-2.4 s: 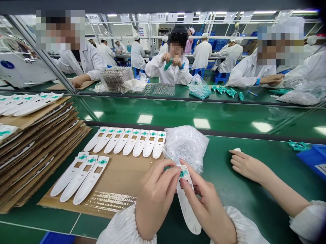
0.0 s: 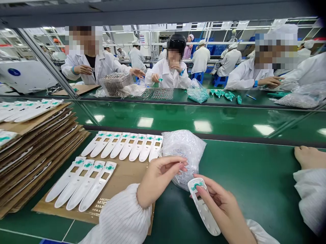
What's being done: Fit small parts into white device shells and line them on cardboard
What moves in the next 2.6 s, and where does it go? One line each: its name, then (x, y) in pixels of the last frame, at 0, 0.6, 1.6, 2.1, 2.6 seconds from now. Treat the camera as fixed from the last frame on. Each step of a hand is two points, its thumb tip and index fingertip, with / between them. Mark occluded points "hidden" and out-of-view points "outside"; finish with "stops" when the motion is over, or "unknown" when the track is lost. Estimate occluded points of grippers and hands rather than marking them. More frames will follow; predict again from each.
white device shell with green button: (204, 206) (187, 205) (180, 214) (179, 215) (180, 218)
small clear plastic part: (184, 165) (177, 177) hidden hidden hidden
left hand: (182, 163)/(188, 161) (172, 175)/(180, 177) (176, 184)/(179, 179) (169, 183)/(175, 183) (170, 188)/(176, 187)
right hand: (198, 188)/(190, 177) (187, 184)/(180, 172) (180, 192)/(179, 165) (181, 191)/(189, 160) (181, 191)/(187, 160)

